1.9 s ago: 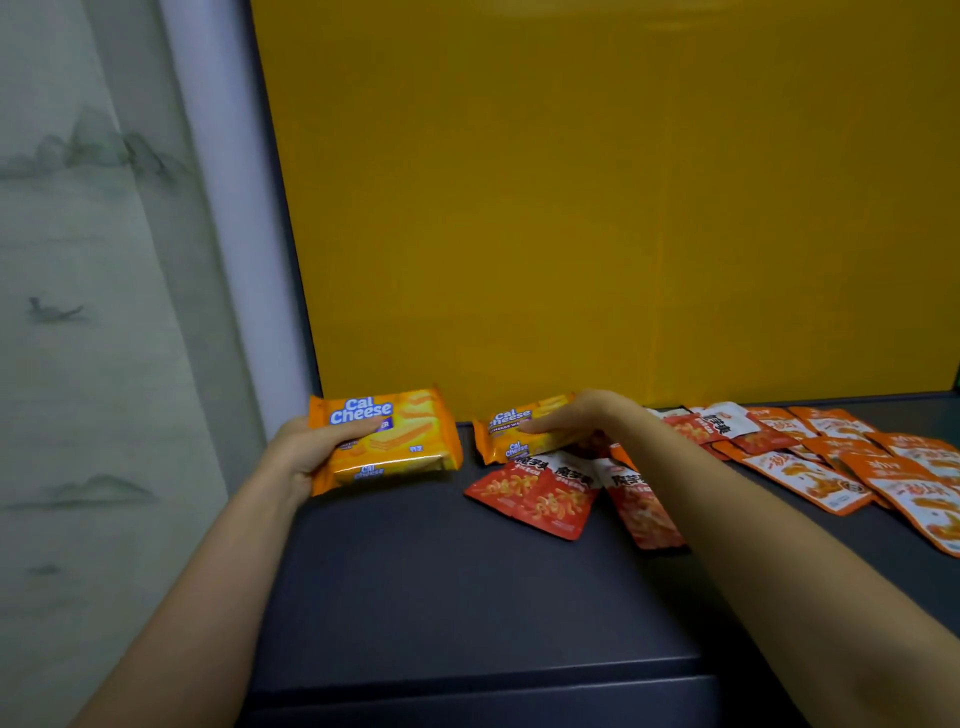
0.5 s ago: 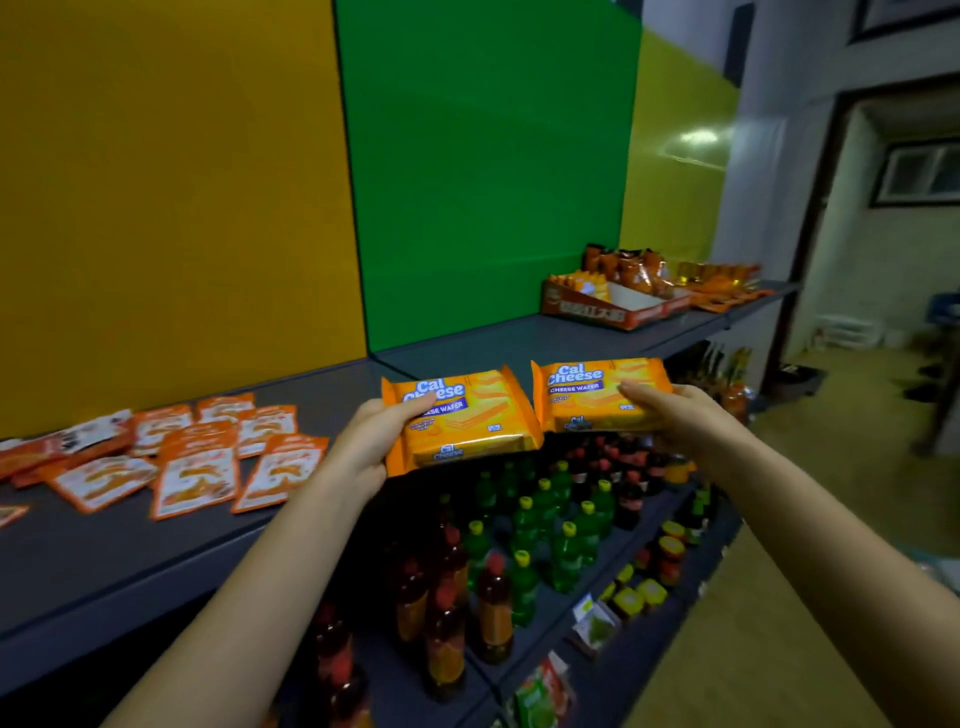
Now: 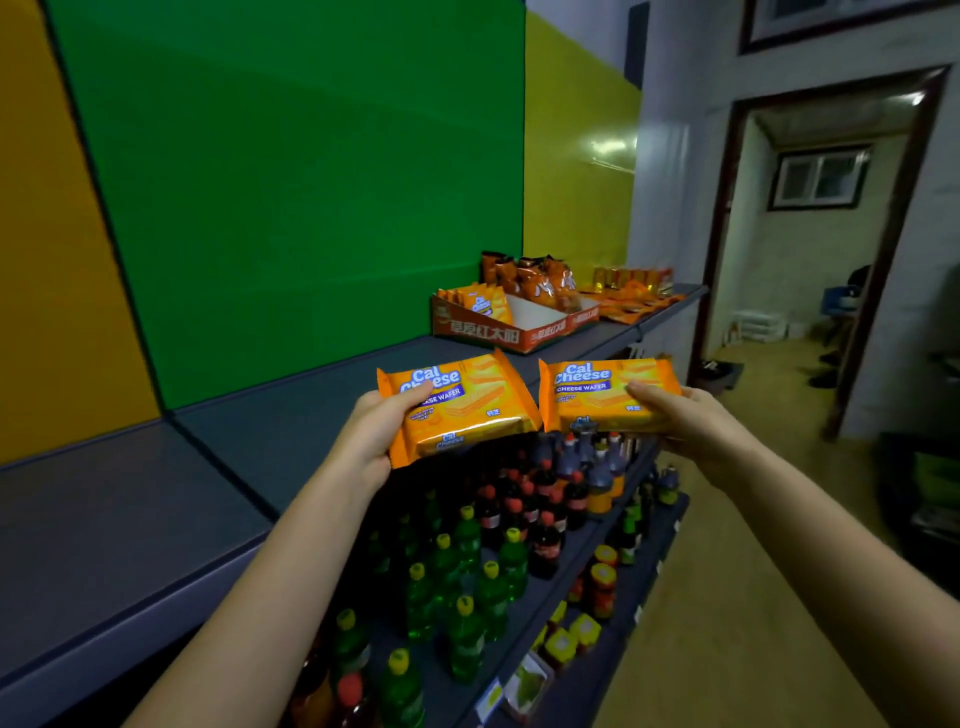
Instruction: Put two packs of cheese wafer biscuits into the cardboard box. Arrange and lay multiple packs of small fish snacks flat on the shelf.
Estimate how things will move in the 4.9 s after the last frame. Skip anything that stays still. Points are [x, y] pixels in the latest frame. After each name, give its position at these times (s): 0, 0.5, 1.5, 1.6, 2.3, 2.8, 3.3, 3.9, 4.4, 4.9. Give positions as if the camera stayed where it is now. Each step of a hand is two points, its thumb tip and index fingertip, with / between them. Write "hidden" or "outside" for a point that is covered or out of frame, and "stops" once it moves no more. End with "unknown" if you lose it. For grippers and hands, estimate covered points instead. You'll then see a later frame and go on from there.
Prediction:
orange Cal Cheese wafer pack: [458, 407] [529, 325] [517, 283] [514, 286] [495, 310] [492, 310] [501, 288] hidden hidden hidden
orange Cal Cheese wafer pack: [607, 395] [636, 324] [596, 263] [592, 262] [550, 281] [530, 290] [519, 305] [512, 312] [512, 312] hidden
left hand: [438, 385]/[434, 393] [521, 308]/[517, 309] [508, 274]/[501, 270] [505, 277]/[500, 272] [491, 305]/[474, 290] [474, 302]/[478, 290] [472, 303]/[473, 294] [480, 307]/[468, 308] [484, 370]/[464, 378] [413, 550]/[375, 583]
right hand: [626, 382]/[625, 397] [646, 316]/[642, 326] [597, 263]/[593, 263] [592, 261]/[588, 259] [546, 277]/[544, 270] [528, 285]/[522, 279] [522, 310]/[515, 291] [521, 289]/[505, 275] [503, 345]/[478, 339] [404, 466]/[360, 463]

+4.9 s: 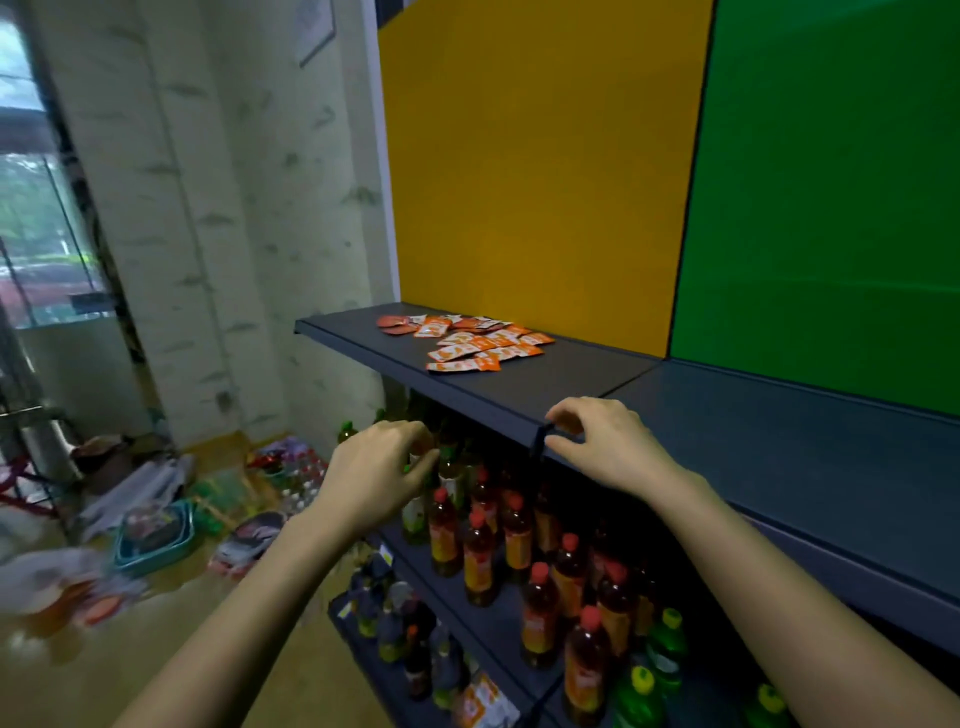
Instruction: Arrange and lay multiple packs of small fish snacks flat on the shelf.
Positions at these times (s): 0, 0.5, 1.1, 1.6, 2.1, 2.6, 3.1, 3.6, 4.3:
orange and white fish snack packet: hidden hidden [493, 352] [493, 352] [493, 352] [493, 352] [497, 356] [511, 351] [524, 351]
orange and white fish snack packet: hidden [465, 366] [465, 366] [476, 358] [509, 355] [517, 356] [524, 358] [540, 356] [554, 356]
orange and white fish snack packet: hidden [458, 352] [458, 352] [461, 349] [463, 330] [482, 344] [478, 347] [484, 341] [528, 340]
orange and white fish snack packet: hidden hidden hidden hidden [468, 340] [467, 343] [465, 347] [464, 351] [507, 335]
left hand: [443, 438]/[433, 434] [369, 396]/[368, 398] [418, 340]/[415, 344] [464, 349]/[454, 342] [463, 327]/[464, 317] [478, 338]/[478, 318] [476, 344]/[482, 332] [478, 345]/[486, 328] [524, 340]/[523, 336]
right hand: [543, 432]/[543, 412] [442, 386]/[452, 380] [445, 349]/[471, 360] [447, 340]/[496, 337] [488, 342]/[528, 334] [495, 340]/[535, 344] [493, 346]/[536, 348] [518, 351]/[528, 349] [530, 342]/[549, 344]

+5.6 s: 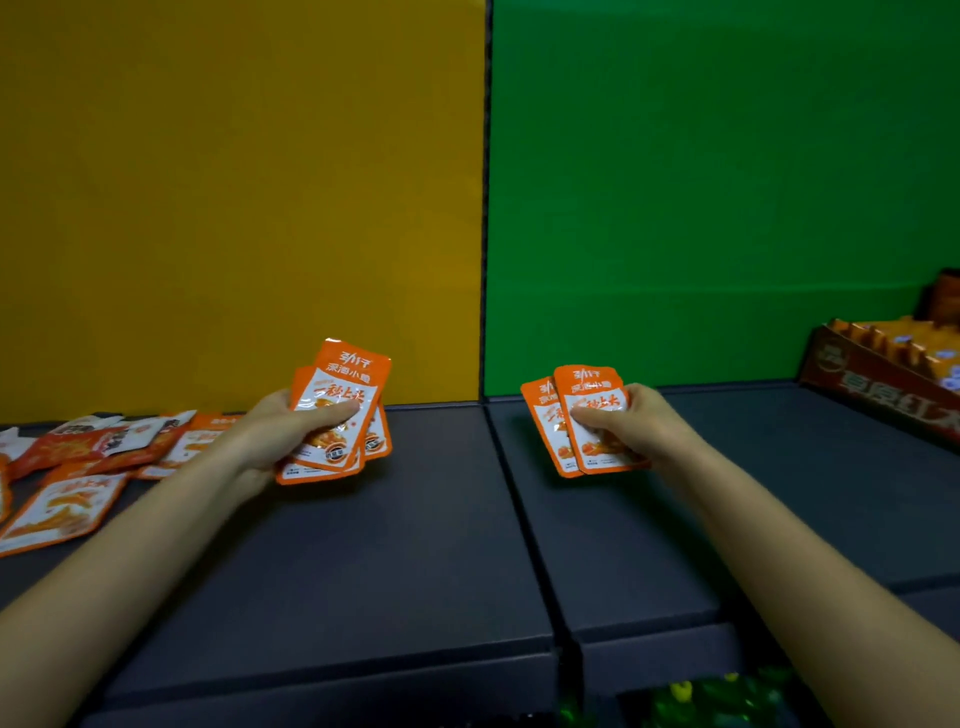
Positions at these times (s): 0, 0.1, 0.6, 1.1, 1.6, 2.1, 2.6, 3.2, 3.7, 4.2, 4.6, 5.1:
orange and white fish snack packet: [550, 429] [579, 435] [576, 425] [571, 422] [588, 417] stops
orange and white fish snack packet: [597, 419] [631, 422] [624, 405] [622, 405] [668, 402] [640, 411] [665, 410] stops
orange and white fish snack packet: [341, 402] [398, 394] [531, 379] [534, 392] [528, 395] [548, 396] [583, 395] [622, 392] [632, 405] [704, 385] [700, 411] [698, 408]
orange and white fish snack packet: [310, 443] [370, 435] [499, 393] [513, 422] [507, 426] [526, 426] [560, 429] [573, 405] [580, 400] [565, 416] [575, 420] [606, 417]
orange and white fish snack packet: [375, 432] [426, 423] [546, 397] [546, 417] [541, 420] [560, 420] [592, 423] [588, 394] [585, 371] [578, 410] [590, 420] [622, 416]
left hand: [359, 403]/[351, 403] [410, 397]/[400, 396] [533, 371]/[516, 370] [532, 391]/[517, 384] [533, 394]/[504, 389] [549, 390]/[523, 382] [579, 393]/[555, 383] [574, 386]/[557, 378] [588, 393]/[559, 380] [567, 398]/[551, 398] [573, 401]/[562, 400] [602, 404]/[592, 397]
right hand: [569, 413]/[584, 409] [599, 422]/[614, 412] [600, 402]/[621, 393] [595, 402]/[617, 394] [643, 399]/[658, 400] [626, 399]/[643, 400] [627, 368]/[640, 396] [641, 357]/[636, 346] [611, 392]/[620, 387] [698, 368]/[702, 380] [685, 388]/[686, 391] [667, 358]/[669, 367]

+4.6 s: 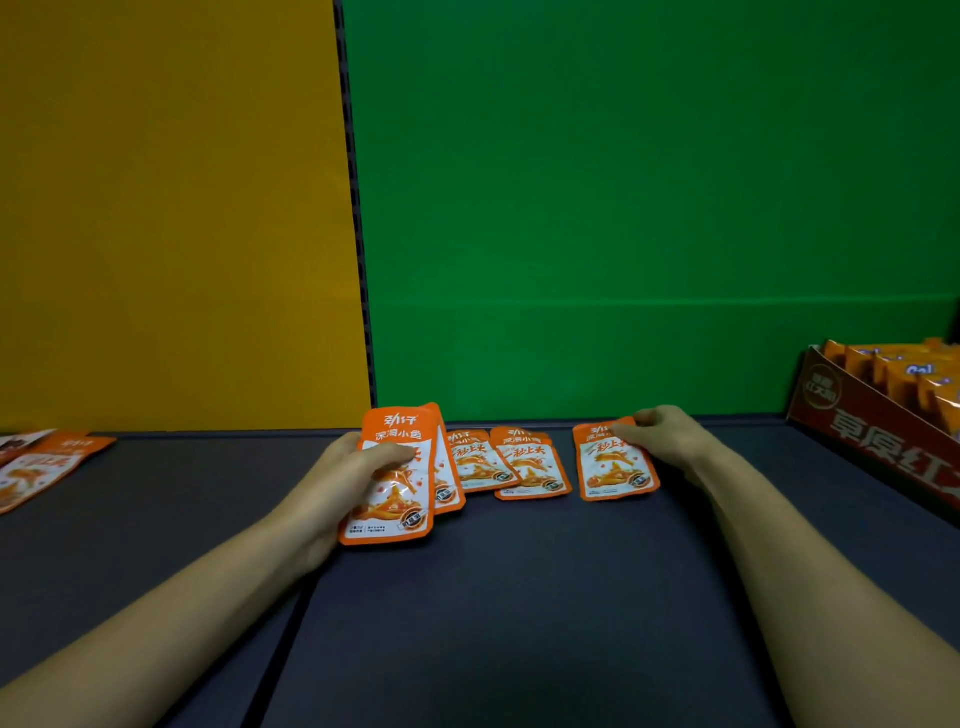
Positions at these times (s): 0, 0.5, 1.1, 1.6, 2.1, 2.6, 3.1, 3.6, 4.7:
orange and white fish snack packet: [393, 474] [419, 475] [563, 497] [563, 543] [556, 544] [567, 543] stops
orange and white fish snack packet: [446, 468] [476, 469] [440, 493] [460, 537] [461, 548] hidden hidden hidden hidden
left hand: [421, 445]/[414, 442] [446, 452]/[441, 441] [460, 468]/[462, 494] [484, 515]/[418, 539] [473, 487]/[410, 512] [141, 552]/[142, 544] outside outside outside
right hand: [608, 427]/[620, 430] [575, 391]/[591, 400] [570, 478]/[590, 512] [573, 512]/[621, 553] [576, 498]/[628, 543] [311, 553]/[294, 552] outside outside outside

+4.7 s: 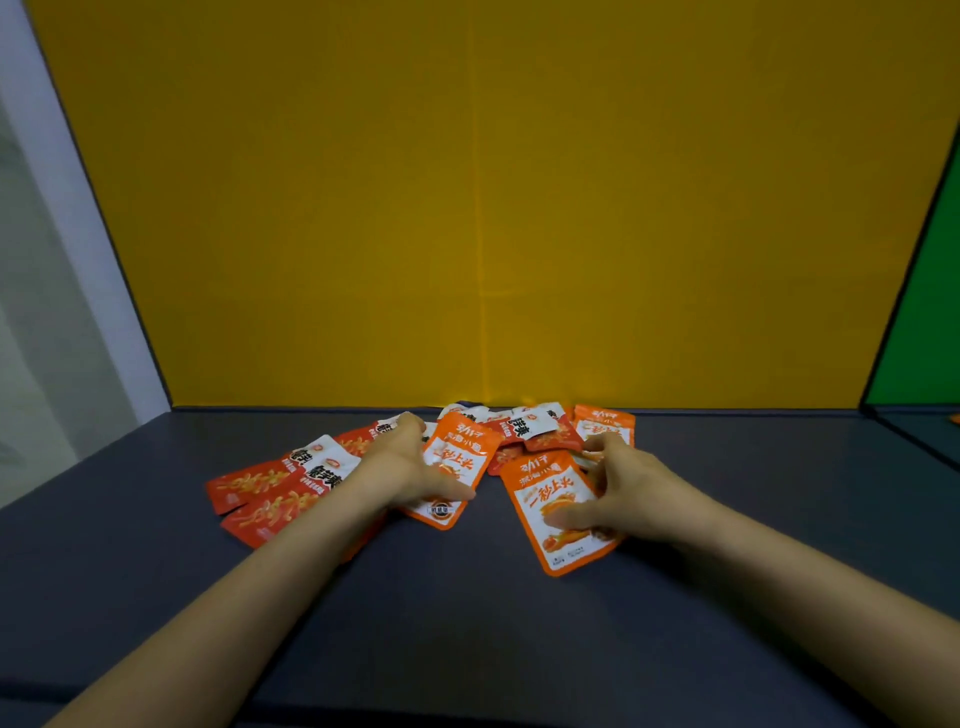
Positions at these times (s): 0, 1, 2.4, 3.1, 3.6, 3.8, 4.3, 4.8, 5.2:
orange and white fish snack packet: [561, 510] [617, 436] [624, 428] [739, 444] outside outside outside outside outside
orange and white fish snack packet: hidden [585, 456] [590, 446] [692, 456] outside outside outside outside outside
orange and white fish snack packet: [451, 468] [567, 384] [550, 436] [580, 399] outside outside outside outside outside
orange and white fish snack packet: [605, 428] hidden [568, 440] [616, 419] hidden hidden hidden hidden hidden
left hand: [473, 487]/[423, 424] [580, 385]/[582, 387] [581, 450]/[546, 421] [600, 416]/[594, 407] outside outside outside outside outside
right hand: [540, 513]/[573, 446] [603, 436]/[619, 428] [608, 438]/[623, 425] [716, 454]/[731, 443] outside outside outside outside outside

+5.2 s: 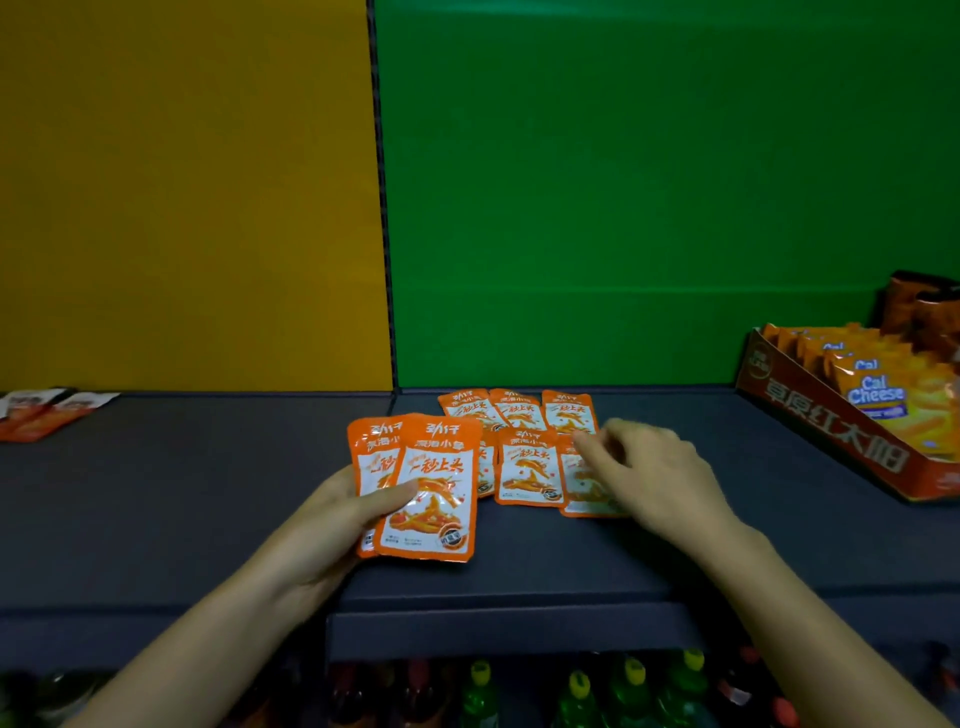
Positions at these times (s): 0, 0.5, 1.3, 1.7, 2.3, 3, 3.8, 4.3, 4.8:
orange and white fish snack packet: [432, 488] [492, 510] [468, 557] stops
orange and white fish snack packet: [377, 477] [393, 502] [413, 515] [618, 507] [630, 538] [631, 546] stops
orange and white fish snack packet: hidden [419, 578] [467, 536] [518, 489] [549, 537] [544, 545] stops
left hand: [425, 481]/[431, 468] [403, 479]/[422, 482] [420, 500]/[436, 506] [537, 471]/[499, 507] [565, 504]/[500, 524] [470, 415]/[460, 418] [476, 407]/[463, 389] [473, 405]/[467, 388] [401, 372]/[401, 373]
right hand: [572, 425]/[596, 457] [511, 479]/[562, 514] [490, 469]/[485, 529] [635, 463]/[629, 510] [641, 486]/[664, 540] [634, 457]/[650, 481] [549, 407]/[538, 392] [553, 406]/[540, 397] [535, 358]/[518, 348]

